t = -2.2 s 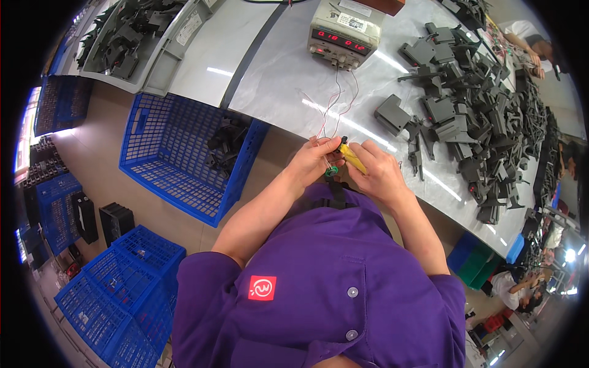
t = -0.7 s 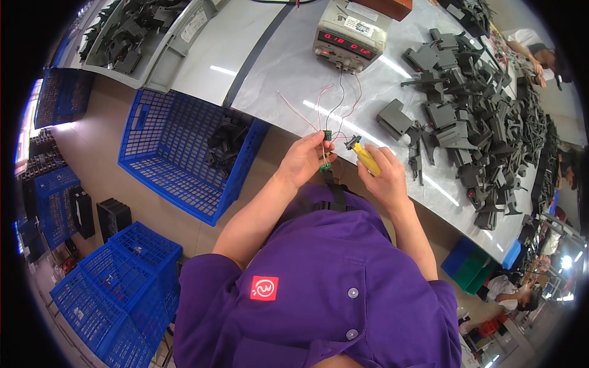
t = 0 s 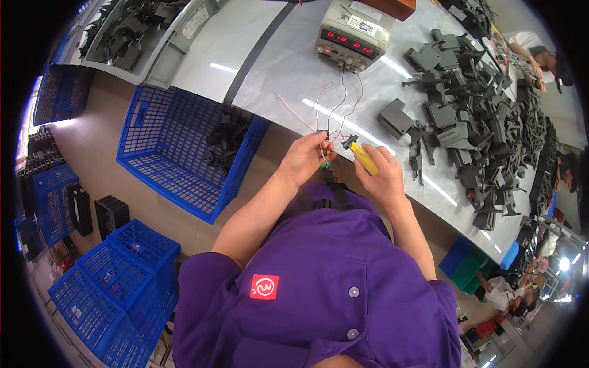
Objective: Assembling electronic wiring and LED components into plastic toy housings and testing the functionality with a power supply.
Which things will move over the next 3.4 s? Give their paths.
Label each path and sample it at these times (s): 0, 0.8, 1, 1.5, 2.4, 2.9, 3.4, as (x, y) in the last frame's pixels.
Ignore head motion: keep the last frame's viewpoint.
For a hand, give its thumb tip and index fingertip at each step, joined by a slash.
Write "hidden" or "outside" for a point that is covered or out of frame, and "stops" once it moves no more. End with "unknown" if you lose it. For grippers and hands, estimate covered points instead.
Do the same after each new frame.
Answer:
small green circuit board with wires and LED: (325, 140) (321, 139) (321, 139) (319, 138) (318, 138) (317, 141) (324, 153)
left hand: (321, 134)/(323, 141) (312, 124)/(319, 128) (311, 123)/(319, 128) (312, 125)/(315, 131) (311, 126)/(313, 135) (312, 128)/(320, 131) (335, 140)/(337, 138)

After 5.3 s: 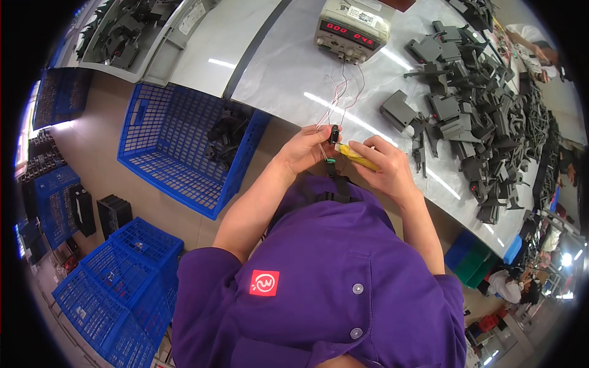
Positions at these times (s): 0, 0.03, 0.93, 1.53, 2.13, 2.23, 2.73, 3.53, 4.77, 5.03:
small green circuit board with wires and LED: (328, 145) (328, 146) (327, 147) (328, 141) (330, 147) (330, 148) (331, 148) (341, 124) (335, 126) (333, 126)
yellow test connector with cable: (356, 156) (356, 157) (366, 150) (373, 138) (363, 149) (364, 149) (357, 152) (387, 145) (380, 150) (377, 151)
left hand: (327, 127)/(339, 130) (327, 128)/(339, 131) (327, 128)/(338, 132) (327, 121)/(338, 126) (334, 130)/(343, 133) (335, 131)/(344, 134) (339, 130)/(345, 132) (332, 120)/(340, 123) (332, 125)/(335, 127) (335, 127)/(335, 129)
right hand: (362, 164)/(355, 145) (362, 164)/(355, 146) (361, 159)/(367, 133) (362, 147)/(372, 134) (357, 151)/(360, 142) (356, 152)/(359, 147) (349, 153)/(356, 140) (380, 145)/(388, 135) (374, 150)/(381, 140) (372, 151)/(379, 141)

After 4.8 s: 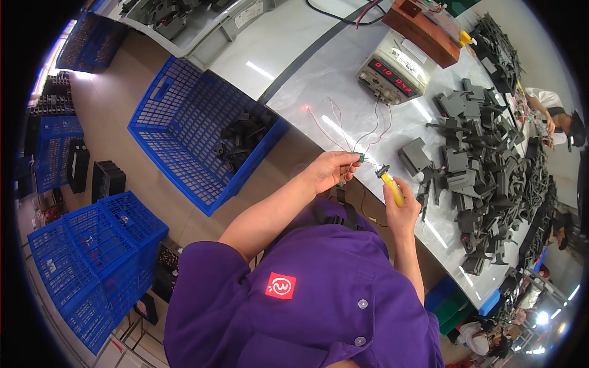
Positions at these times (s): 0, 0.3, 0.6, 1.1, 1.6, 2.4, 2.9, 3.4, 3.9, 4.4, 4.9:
small green circuit board with wires and LED: (357, 157) (355, 157) (356, 158) (352, 156) (347, 163) (332, 153) (321, 157) (345, 189) (342, 183) (359, 180) (368, 179)
yellow test connector with cable: (393, 189) (391, 189) (391, 191) (387, 189) (379, 185) (395, 173) (387, 150) stops
left hand: (355, 156)/(357, 159) (358, 158)/(356, 160) (359, 160)/(357, 162) (355, 156)/(357, 160) (367, 171)/(371, 162) (353, 160)/(356, 154) (344, 167)/(350, 159) (356, 208)/(366, 194) (343, 168)/(348, 163) (378, 154)/(383, 160) (384, 171)/(387, 174)
right hand: (387, 187)/(395, 180) (385, 188)/(393, 181) (385, 189)/(393, 182) (382, 189)/(391, 181) (373, 185)/(383, 175) (390, 173)/(398, 162) (383, 157)/(395, 142) (370, 148)/(364, 146) (357, 180)/(350, 175) (366, 190)/(362, 185) (400, 217)/(391, 220)

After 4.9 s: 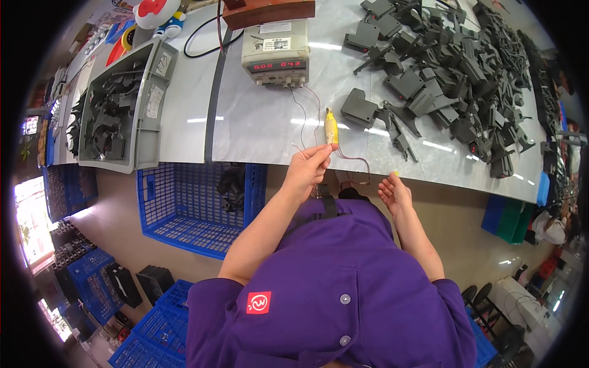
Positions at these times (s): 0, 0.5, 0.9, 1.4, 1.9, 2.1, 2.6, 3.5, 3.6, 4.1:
small piece of yellow tape: (394, 174) (367, 131) (347, 123) (354, 126) (344, 147) (336, 148) (343, 141) (337, 143) (337, 143) (334, 148)
left hand: (328, 149)/(336, 149) (325, 153)/(337, 157) (325, 157)/(338, 161) (330, 158)/(337, 159) (330, 157)/(337, 156) (330, 156)/(336, 155) (329, 154)/(336, 155) (335, 155)/(339, 149) (334, 153)/(338, 149) (326, 150)/(333, 152)
right hand: (392, 172)/(387, 178) (366, 146)/(364, 135) (343, 144)/(341, 128) (345, 145)/(347, 130) (351, 141)/(343, 151) (340, 148)/(338, 157) (346, 141)/(344, 152) (339, 146)/(346, 157) (348, 137)/(345, 146) (339, 145)/(337, 153)

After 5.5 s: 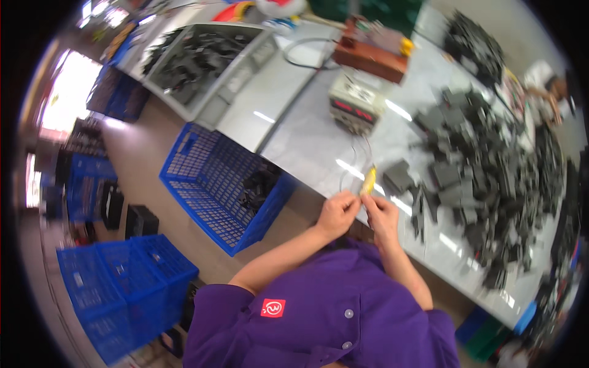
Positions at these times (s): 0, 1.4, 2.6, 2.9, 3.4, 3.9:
small green circuit board with wires and LED: (353, 200) (200, 151) (193, 324) (175, 317) (136, 278) (104, 225)
small piece of yellow tape: hidden (185, 116) (177, 335) (157, 323) (123, 281) (93, 226)
left hand: (358, 201)/(354, 206) (197, 146)/(209, 142) (184, 330)/(183, 325) (165, 322)/(166, 318) (129, 280)/(130, 276) (98, 227)/(99, 224)
right hand: (364, 197)/(362, 199) (286, 125)/(293, 117) (95, 329)/(76, 318) (74, 295)/(63, 289) (68, 266)/(57, 256) (57, 216)/(53, 207)

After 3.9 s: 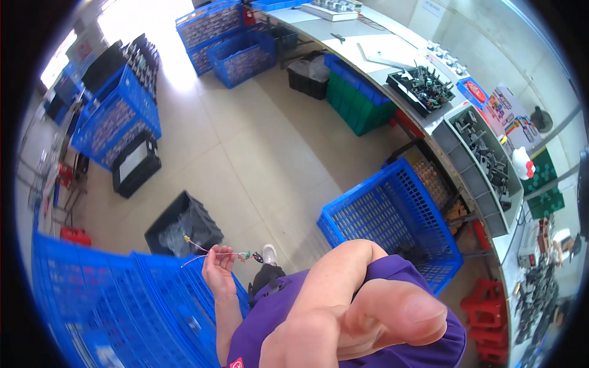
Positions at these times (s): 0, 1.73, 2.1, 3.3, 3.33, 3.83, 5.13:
small green circuit board with wires and LED: (230, 254) (398, 54) (398, 56) (398, 56) (398, 56) hidden hidden
small piece of yellow tape: (187, 238) (403, 37) hidden hidden hidden hidden hidden
small dark plastic part with thin stem: (338, 38) (338, 38) (338, 38) (363, 22) (365, 16) (410, 141) (467, 361)
left hand: (210, 251)/(216, 246) (397, 49)/(394, 49) (365, 31)/(366, 32) (363, 26)/(362, 26) (369, 21)/(369, 21) (413, 151)/(419, 154) (467, 364)/(469, 363)
right hand: (458, 309)/(415, 201) (353, 2)/(355, 13) (346, 6)/(342, 6) (339, 14)/(338, 19) (338, 14)/(337, 19) (303, 38)/(301, 54) outside

